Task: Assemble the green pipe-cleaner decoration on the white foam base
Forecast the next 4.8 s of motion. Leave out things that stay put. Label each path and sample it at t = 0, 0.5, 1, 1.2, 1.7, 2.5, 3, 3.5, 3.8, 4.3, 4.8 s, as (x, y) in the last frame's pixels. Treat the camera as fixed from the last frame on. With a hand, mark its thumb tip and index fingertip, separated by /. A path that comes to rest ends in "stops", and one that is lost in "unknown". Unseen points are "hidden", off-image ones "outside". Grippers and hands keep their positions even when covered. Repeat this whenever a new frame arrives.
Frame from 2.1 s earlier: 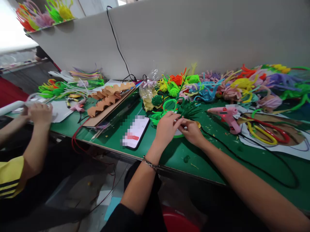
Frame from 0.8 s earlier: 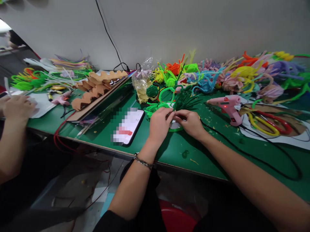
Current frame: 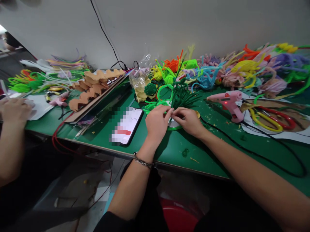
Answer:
dark green pipe-cleaner stem: (173, 92) (179, 98) (185, 98) (183, 97) (175, 90) (176, 90) (174, 91) (175, 92) (175, 91) stops
left hand: (173, 109)/(173, 111) (175, 122)/(168, 108) (176, 128)/(174, 114) (178, 125)/(177, 110) (172, 115)/(176, 107) (171, 115)/(178, 109) (169, 115)/(177, 108) (170, 115)/(177, 108) (171, 114)/(176, 109) (172, 115)/(178, 110) (170, 114)/(178, 108)

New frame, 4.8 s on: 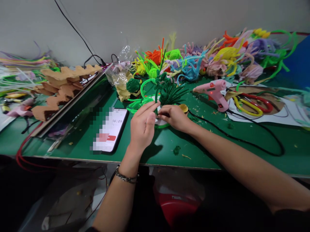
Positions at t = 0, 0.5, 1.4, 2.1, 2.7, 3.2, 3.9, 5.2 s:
dark green pipe-cleaner stem: (158, 82) (158, 83) (159, 83) (159, 83) (159, 84) (152, 84) (157, 86) (156, 89)
right hand: (157, 117)/(157, 120) (157, 117)/(158, 120) (158, 118)/(159, 121) (158, 118)/(158, 121) (158, 117)/(156, 118) (157, 116)/(157, 117) (157, 118)/(158, 119) (161, 112)/(157, 112)

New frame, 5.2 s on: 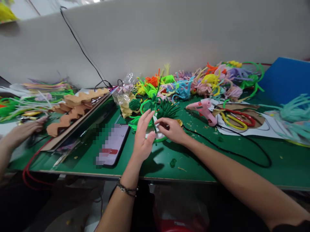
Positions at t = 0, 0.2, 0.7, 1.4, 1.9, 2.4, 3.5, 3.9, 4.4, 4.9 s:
left hand: (154, 132)/(155, 113) (147, 129)/(140, 109) (155, 129)/(140, 109) (160, 129)/(143, 108) (159, 130)/(142, 109) (157, 128)/(139, 109) (155, 125)/(145, 110) (155, 127)/(145, 110) (154, 124)/(156, 121) (158, 124)/(159, 125)

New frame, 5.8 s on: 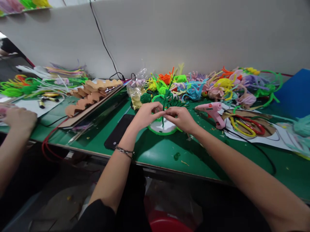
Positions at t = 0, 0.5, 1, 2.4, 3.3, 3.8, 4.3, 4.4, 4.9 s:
left hand: (165, 113)/(161, 115) (160, 112)/(157, 115) (164, 109)/(160, 112) (164, 107)/(159, 110) (163, 106)/(157, 110) (166, 107)/(160, 110) stops
right hand: (163, 116)/(163, 119) (159, 116)/(159, 119) (161, 118)/(164, 124) (160, 126)/(163, 130) stops

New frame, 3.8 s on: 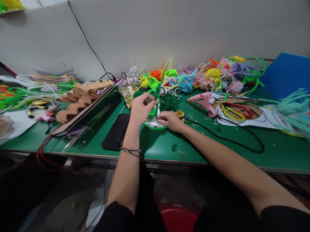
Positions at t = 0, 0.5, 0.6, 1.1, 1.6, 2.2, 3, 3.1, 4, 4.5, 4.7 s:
left hand: (158, 101)/(153, 104) (158, 102)/(153, 105) (159, 101)/(153, 104) (160, 102)/(155, 105) (159, 102)/(153, 105) (157, 101)/(151, 104) (157, 107)/(152, 100) (156, 108)/(152, 100) (160, 110)/(158, 101) (162, 108)/(160, 108) (160, 103)/(158, 105)
right hand: (157, 121)/(159, 124) (158, 121)/(160, 124) (158, 121)/(160, 124) (157, 122)/(160, 124) (158, 121)/(161, 123) (158, 122)/(161, 124) (158, 121)/(155, 121) (158, 121)/(155, 121) (158, 117)/(156, 118) (158, 114)/(155, 107) (159, 116)/(154, 111)

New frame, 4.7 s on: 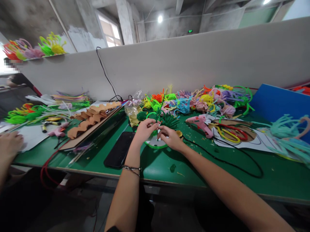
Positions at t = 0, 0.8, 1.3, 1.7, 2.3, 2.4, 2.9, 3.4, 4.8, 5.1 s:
dark green pipe-cleaner stem: (158, 118) (157, 117) (159, 117) (159, 118) (160, 119) (160, 120) (166, 119) (178, 121) (174, 123) (173, 123)
left hand: (159, 124)/(157, 126) (158, 123)/(156, 123) (151, 121)/(151, 119) (159, 134)/(161, 132) (160, 133)/(159, 130) (161, 134)/(160, 130) (157, 143)/(160, 141) stops
right hand: (159, 135)/(155, 130) (166, 124)/(156, 128) (171, 121)/(156, 125) (174, 119)/(157, 124) (175, 119)/(157, 122) (174, 120)/(156, 123) (171, 124)/(164, 121) (177, 126)/(172, 121) (178, 118)/(178, 120) (177, 119)/(177, 121)

